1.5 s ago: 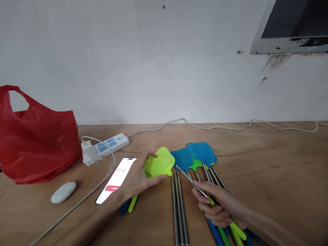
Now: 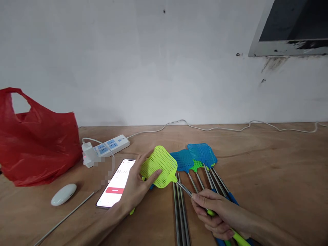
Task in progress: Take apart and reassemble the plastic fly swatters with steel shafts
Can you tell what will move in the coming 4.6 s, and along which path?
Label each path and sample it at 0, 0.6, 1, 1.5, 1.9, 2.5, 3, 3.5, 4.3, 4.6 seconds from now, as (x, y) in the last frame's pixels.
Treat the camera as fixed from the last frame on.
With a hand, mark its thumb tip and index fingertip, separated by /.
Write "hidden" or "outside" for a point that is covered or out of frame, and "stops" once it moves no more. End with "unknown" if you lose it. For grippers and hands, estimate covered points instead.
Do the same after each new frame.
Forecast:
lime green swatter head: (159, 167) (162, 167) (177, 153) (190, 147) (187, 152) stops
steel shaft with lime green handle: (212, 214) (211, 215) (223, 207) (216, 201) (213, 199) stops
lime green handle grip: (132, 210) (132, 210) (132, 210) hidden hidden hidden hidden (133, 207) (139, 192) (143, 194)
left hand: (160, 168)/(156, 150) (161, 169)/(158, 150) (159, 167)/(158, 153) (161, 175)/(163, 176) (162, 178)/(143, 191) (155, 186)/(137, 196) (145, 191)/(138, 196) (145, 187)/(138, 193) (141, 187)/(134, 194) (143, 191)/(137, 197)
right hand: (191, 192)/(201, 211) (192, 195)/(198, 214) (195, 176)/(197, 190) (200, 174)/(199, 173) (202, 174)/(201, 178) (199, 185)/(199, 187) (208, 188)/(208, 190) (204, 185)/(203, 186) (198, 182)/(195, 183) (201, 182)/(199, 186)

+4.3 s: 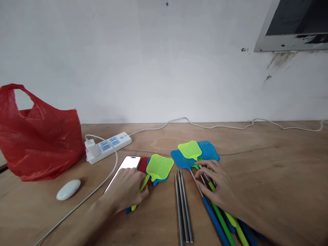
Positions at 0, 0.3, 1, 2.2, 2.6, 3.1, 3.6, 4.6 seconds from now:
lime green handle grip: (142, 189) (146, 191) (153, 198) (156, 193) (159, 193) (161, 193) (163, 194) (164, 196)
steel shaft: (187, 206) (187, 206) (187, 206) (192, 208) (196, 202) (200, 173) (198, 169) (197, 171)
left hand: (143, 184)/(136, 190) (146, 188)/(139, 194) (152, 196)/(145, 199) (155, 199)/(153, 199) (161, 197)/(156, 200) (166, 197)/(159, 199) (167, 200)/(160, 202) (168, 202)/(159, 204)
right hand: (200, 179)/(198, 181) (203, 179)/(202, 183) (204, 185)/(202, 186) (188, 195)/(190, 198) (193, 191)/(189, 186) (200, 167)/(198, 163) (203, 167)/(200, 166) (202, 168)/(198, 167)

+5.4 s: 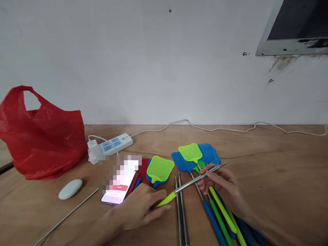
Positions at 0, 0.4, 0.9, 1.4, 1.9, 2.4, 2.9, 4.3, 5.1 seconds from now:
lime green swatter head: (160, 168) (160, 168) (160, 168) (160, 168) (160, 168) (162, 168) (162, 174) (159, 178) (152, 179)
lime green handle grip: (165, 200) (165, 200) (164, 196) (163, 196) (170, 203) (209, 199) (205, 201) (204, 206) (210, 208)
steel shaft: (201, 177) (199, 176) (199, 174) (198, 176) (198, 188) (227, 170) (215, 169) (208, 166) (208, 166)
left hand: (170, 207)/(159, 209) (169, 207)/(159, 209) (168, 201)/(160, 204) (168, 202)/(160, 205) (173, 213)/(162, 211) (159, 179)/(161, 168) (158, 183)/(161, 177) (160, 198)/(158, 172) (158, 176)/(157, 161)
right hand: (207, 171)/(201, 174) (206, 166)/(202, 174) (208, 168)/(202, 172) (205, 169)/(201, 174) (195, 188)/(190, 190) (223, 165)/(219, 174) (206, 176)/(206, 188) (201, 175)/(202, 190) (202, 173)/(203, 187)

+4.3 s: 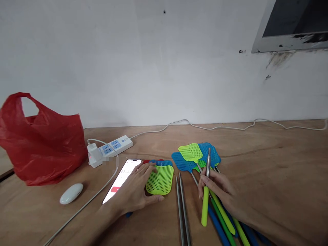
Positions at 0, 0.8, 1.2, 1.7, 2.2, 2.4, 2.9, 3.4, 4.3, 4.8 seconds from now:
lime green swatter head: (160, 180) (153, 181) (156, 178) (158, 172) (157, 171) (157, 171) (158, 169) (161, 173) (172, 156) (191, 147)
lime green handle grip: (205, 206) (211, 208) (231, 211) (236, 216) (239, 224) (238, 223) (239, 226) (243, 230) (236, 220) (221, 222)
steel shaft: (208, 166) (208, 165) (205, 166) (195, 178) (191, 192) (191, 192) (192, 191) (195, 196) (197, 181) (203, 177)
left hand: (161, 199)/(159, 173) (158, 177)/(157, 162) (156, 167)/(155, 166) (154, 167)/(154, 165) (153, 166)/(151, 163) (153, 165)/(153, 163) (154, 167)/(155, 162) (155, 168)/(159, 165) (153, 168)/(153, 160) (158, 178)/(161, 180)
right hand: (201, 175)/(202, 190) (201, 173)/(203, 187) (204, 168)/(207, 188) (197, 178)/(197, 197) (194, 196)/(184, 199) (194, 196)/(184, 197) (193, 195)/(183, 198) (193, 197)/(183, 202) (196, 180)/(191, 173) (200, 181)/(199, 184)

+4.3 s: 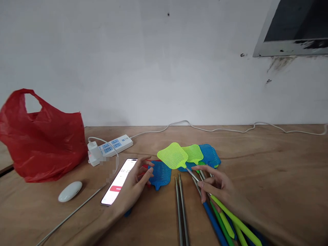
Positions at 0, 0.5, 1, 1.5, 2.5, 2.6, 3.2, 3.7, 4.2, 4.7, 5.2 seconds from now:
lime green swatter head: (173, 156) (192, 147) (202, 156) (189, 156) stops
lime green handle grip: (236, 221) (221, 224) (209, 225) (214, 225) stops
steel shaft: (197, 181) (203, 178) (204, 183) (198, 180) stops
steel shaft: (183, 210) (183, 210) (183, 210) (183, 210) (183, 210) (183, 210) (183, 210) (183, 210) (183, 210) (183, 210) (195, 215)
blue handle grip: (128, 212) hidden hidden hidden (130, 210) (129, 210) (138, 204) (143, 209) (145, 211) (149, 209) (155, 205)
left hand: (153, 167)/(153, 160) (158, 177)/(160, 180) (162, 182)/(153, 193) (165, 184)/(143, 204) (148, 176)/(137, 185) (148, 177)/(137, 186) (150, 182)/(142, 188) (155, 190)/(148, 196) (157, 190)/(150, 196) (161, 190)/(153, 195) (170, 200)/(159, 197)
right hand: (196, 181)/(191, 173) (200, 182)/(199, 185) (200, 186)/(204, 191) (197, 182)/(209, 191) (196, 188)/(205, 198) (195, 188)/(205, 198) (193, 189)/(202, 196) (195, 188)/(206, 197) (209, 196)/(210, 199) (199, 197)/(190, 196) (193, 212)/(194, 216)

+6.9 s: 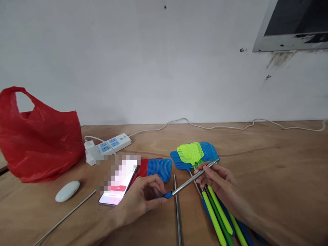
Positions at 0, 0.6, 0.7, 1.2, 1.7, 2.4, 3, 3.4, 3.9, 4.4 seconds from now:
steel shaft: (196, 176) (194, 193) (195, 185) (208, 171) (210, 160) (207, 162) (202, 163) (196, 172) (189, 192) (188, 195)
blue handle grip: (164, 197) (165, 201) (168, 198) (179, 196) (199, 191) (212, 208) (225, 209) (227, 216) (240, 229) (240, 230)
blue swatter head: (159, 169) (159, 169) (159, 169) (159, 169) (160, 171) (161, 175) (161, 178) (160, 174) stops
left hand: (169, 201)/(164, 195) (171, 206)/(166, 200) (171, 204)/(167, 197) (166, 188)/(166, 185) (157, 184)/(162, 179) (158, 192)/(160, 176) (162, 194)/(156, 179) (164, 187)/(155, 173) (163, 185)/(156, 170) (164, 186)/(155, 164)
right hand: (205, 167)/(199, 169) (190, 196)/(184, 191) (194, 187)/(188, 185) (201, 175)/(194, 177) (203, 171)/(201, 175) (203, 171)/(206, 190) (204, 168)/(203, 184) (197, 174)/(188, 179) (193, 197)/(192, 194) (191, 202)/(193, 199)

